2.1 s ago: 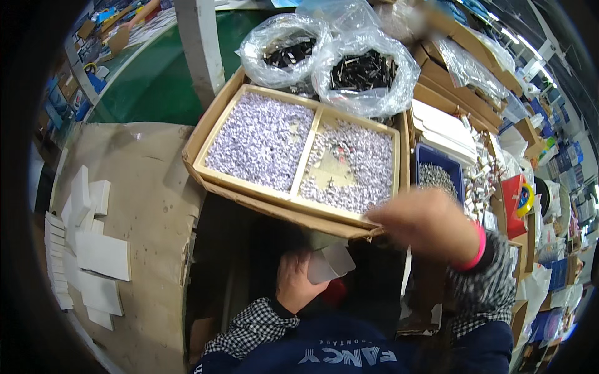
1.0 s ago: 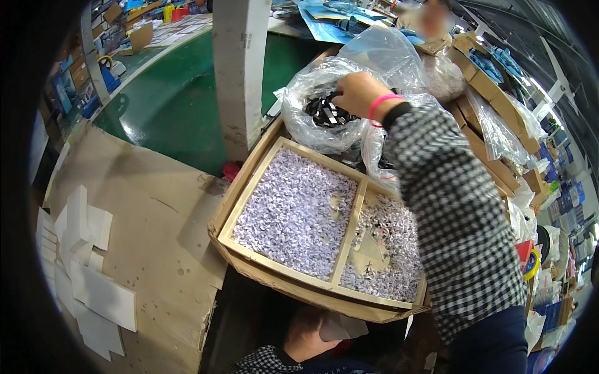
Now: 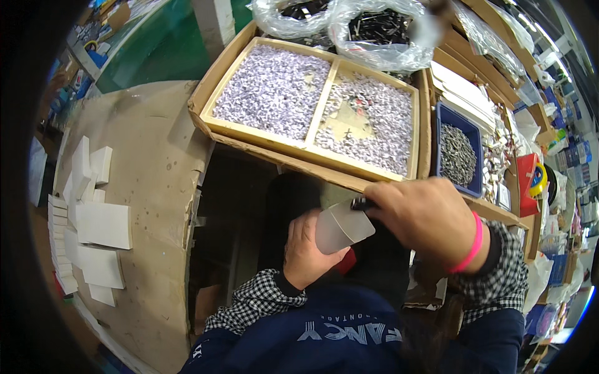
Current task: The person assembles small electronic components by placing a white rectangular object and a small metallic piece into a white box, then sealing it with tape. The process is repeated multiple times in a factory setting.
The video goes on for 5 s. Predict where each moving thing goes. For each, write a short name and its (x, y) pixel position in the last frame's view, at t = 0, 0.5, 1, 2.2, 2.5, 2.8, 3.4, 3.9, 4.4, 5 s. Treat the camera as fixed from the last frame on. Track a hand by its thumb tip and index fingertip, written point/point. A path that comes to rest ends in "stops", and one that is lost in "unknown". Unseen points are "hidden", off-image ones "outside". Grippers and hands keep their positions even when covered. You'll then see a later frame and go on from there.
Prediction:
small white cardboard box: (341, 229) (348, 244) (346, 238) (342, 232) (339, 234) (341, 228) (378, 243) (376, 240) (377, 238) (382, 241)
small black components: (360, 203) (364, 234) hidden hidden hidden hidden hidden hidden hidden hidden
left hand: (343, 246)/(323, 210) (357, 261)/(341, 223) (354, 258)/(332, 218) (349, 253)/(326, 212) (346, 251)/(323, 212) (346, 248)/(325, 210) (380, 267)/(369, 224) (378, 263)/(366, 220) (379, 261)/(366, 217) (384, 260)/(373, 211)
right hand: (381, 212)/(386, 204) (370, 243)/(381, 237) (376, 227)/(368, 217) (349, 106)/(343, 100) (347, 116)/(348, 112) (379, 206)/(381, 201) (463, 173)/(462, 164) (459, 156)/(458, 151) (458, 157)/(458, 154) (419, 240)/(423, 231)

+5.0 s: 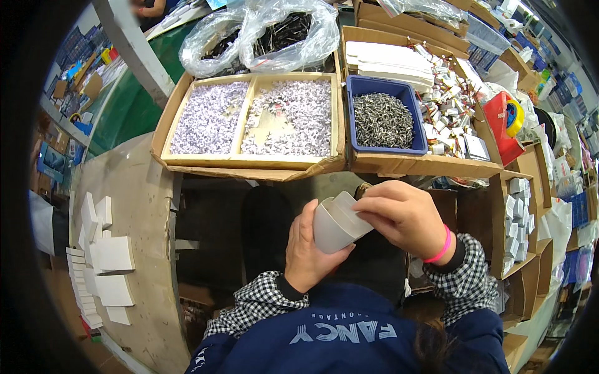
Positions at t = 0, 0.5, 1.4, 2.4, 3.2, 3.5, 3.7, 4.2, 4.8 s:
small white cardboard box: (337, 226) (350, 254) (340, 275) (349, 280) (349, 285) (346, 283) (345, 284) (345, 284) (341, 272)
left hand: (349, 246)/(316, 199) (351, 265)/(335, 225) (327, 250)/(338, 244) (345, 274)/(343, 240) (346, 277)/(355, 260) (340, 279)/(349, 267) (339, 280)/(347, 268) (337, 278)/(346, 269) (332, 262)/(332, 255)
right hand: (365, 216)/(363, 206) (374, 239)/(375, 231) (362, 256)/(349, 255) (362, 268)/(360, 258) (360, 282)/(357, 268) (359, 283)/(359, 265) (358, 282)/(357, 265) (356, 280)/(356, 267) (520, 171)/(522, 165)

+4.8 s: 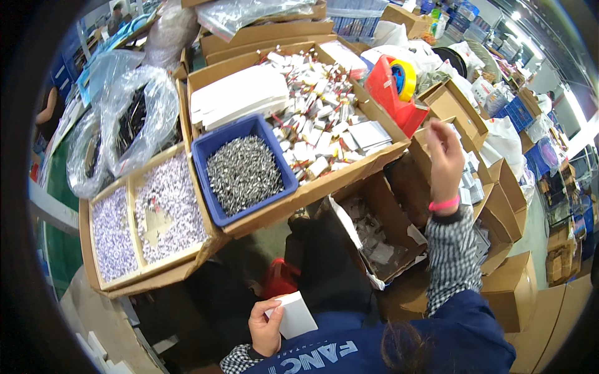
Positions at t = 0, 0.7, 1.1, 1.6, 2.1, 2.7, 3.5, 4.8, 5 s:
small white cardboard box: (294, 315) (299, 313) (300, 314) (291, 315) (258, 335) (239, 343) (260, 336) hidden hidden
strip of clear tape: hidden (418, 95) (416, 121) (363, 208) (295, 297) hidden hidden hidden hidden
left hand: (281, 310)/(278, 304) (279, 305)/(275, 299) (279, 308)/(274, 300) (278, 310)/(268, 297) (288, 312)/(275, 298) (288, 318)/(276, 302) (286, 314)/(275, 306) (241, 299)/(243, 296) (248, 296)/(251, 293)
right hand: (431, 134)/(431, 126) (427, 94)/(424, 97) (426, 117)/(419, 120) (434, 142)/(427, 136) (297, 295)/(292, 273) (287, 304)/(288, 286) (296, 329)/(296, 312) (195, 271)/(189, 262) (228, 106)/(227, 97)

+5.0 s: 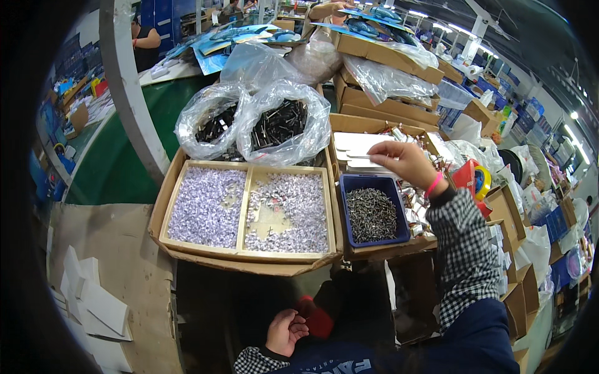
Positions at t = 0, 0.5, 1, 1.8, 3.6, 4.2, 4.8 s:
small white cardboard box: (367, 146) (365, 149) (385, 169) (346, 328) (340, 330) (346, 333) (345, 325)
left hand: (291, 314)/(295, 312) (292, 314)/(296, 312) (322, 314)/(323, 303) (358, 359)/(340, 300) (349, 342)/(333, 303) (351, 344)/(337, 308) (351, 338)/(338, 304)
right hand: (373, 160)/(370, 152) (368, 164)/(360, 136) (396, 203)/(390, 139) (352, 364)/(351, 312) (352, 333)/(337, 315) (349, 329)/(341, 318) (360, 311)/(359, 307)

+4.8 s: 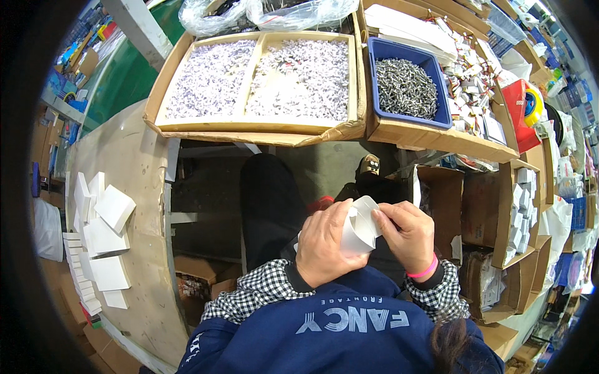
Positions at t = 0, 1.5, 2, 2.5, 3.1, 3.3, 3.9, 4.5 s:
small white cardboard box: (358, 230) (355, 239) (354, 241) (354, 237) (355, 244) (354, 244) (354, 236) (364, 242)
left hand: (362, 249)/(353, 200) (362, 259)/(348, 201) (360, 265)/(348, 212) (359, 263)/(347, 207) (359, 268)/(354, 215) (360, 265)/(355, 213) (363, 269)/(347, 205) (365, 277)/(361, 217)
right hand: (378, 215)/(378, 209) (361, 234)/(354, 207) (369, 222)/(356, 204) (370, 255)/(358, 197) (374, 249)/(357, 219) (367, 235)/(353, 217) (354, 271)/(365, 193) (357, 276)/(360, 197)

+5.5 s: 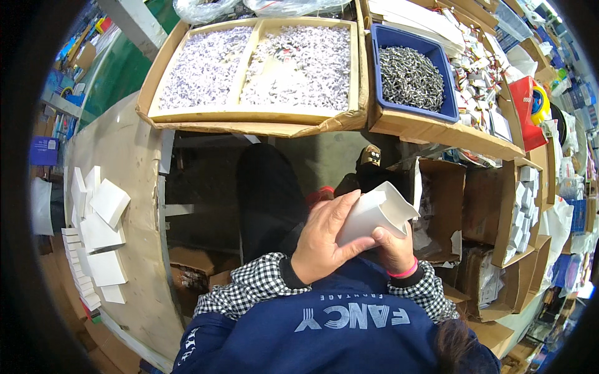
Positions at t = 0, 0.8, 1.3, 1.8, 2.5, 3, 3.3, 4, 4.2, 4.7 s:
small white cardboard box: (373, 217) (368, 221) (358, 219) (353, 221) (357, 239) (361, 244) (360, 244) (361, 247) (363, 249) (363, 252)
left hand: (370, 240)/(357, 191) (351, 224)/(349, 196) (341, 214)/(339, 186) (358, 259)/(337, 188) (358, 270)/(352, 212) (361, 272)/(356, 205) (361, 272)/(356, 204) (365, 273)/(359, 205) (365, 271)/(370, 210) (362, 273)/(369, 213)
right hand: (372, 232)/(371, 201) (377, 236)/(387, 202) (367, 233)/(369, 205) (353, 249)/(363, 203) (374, 244)/(371, 217) (374, 224)/(361, 207) (369, 226)/(358, 208) (365, 234)/(366, 215) (366, 230)/(373, 214) (379, 251)/(383, 238)

